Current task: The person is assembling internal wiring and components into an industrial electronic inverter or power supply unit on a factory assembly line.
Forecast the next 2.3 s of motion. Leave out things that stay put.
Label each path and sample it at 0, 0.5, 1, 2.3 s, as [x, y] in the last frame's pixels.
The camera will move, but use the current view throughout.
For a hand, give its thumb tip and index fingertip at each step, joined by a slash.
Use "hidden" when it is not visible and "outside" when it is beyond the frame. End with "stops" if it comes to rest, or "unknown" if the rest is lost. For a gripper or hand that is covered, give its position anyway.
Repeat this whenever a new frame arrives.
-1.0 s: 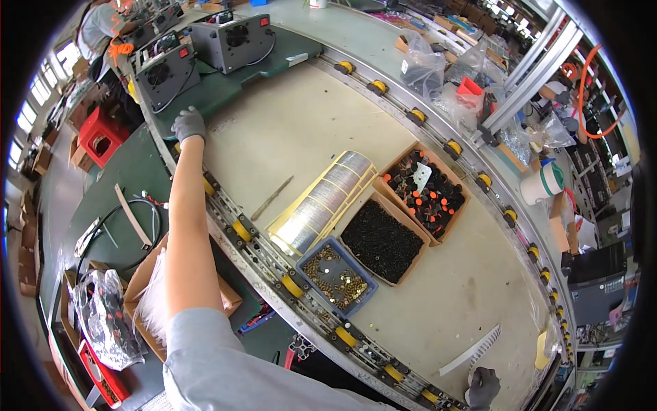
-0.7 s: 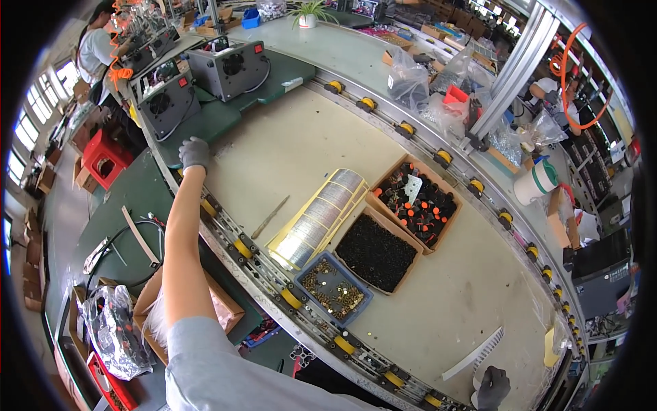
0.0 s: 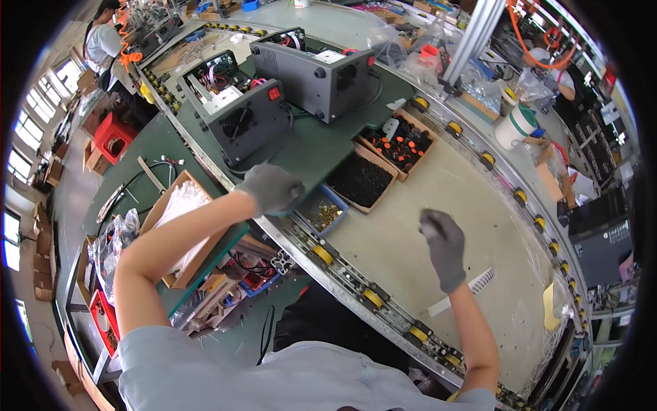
dark green conveyor pallet: [298, 139] [378, 217] [432, 247] [460, 253]
open gray inverter chassis: [236, 108] [337, 183] [435, 269] [412, 315]
open gray inverter chassis: [313, 74] [433, 148] [512, 228] [523, 241]
left hand: [290, 194]/[288, 190] [403, 327]/[411, 314] [424, 316]/[460, 289] [508, 247]/[526, 220]
right hand: [427, 228]/[424, 219] [443, 272]/[437, 262] [431, 354]/[442, 343] [477, 297]/[474, 286]

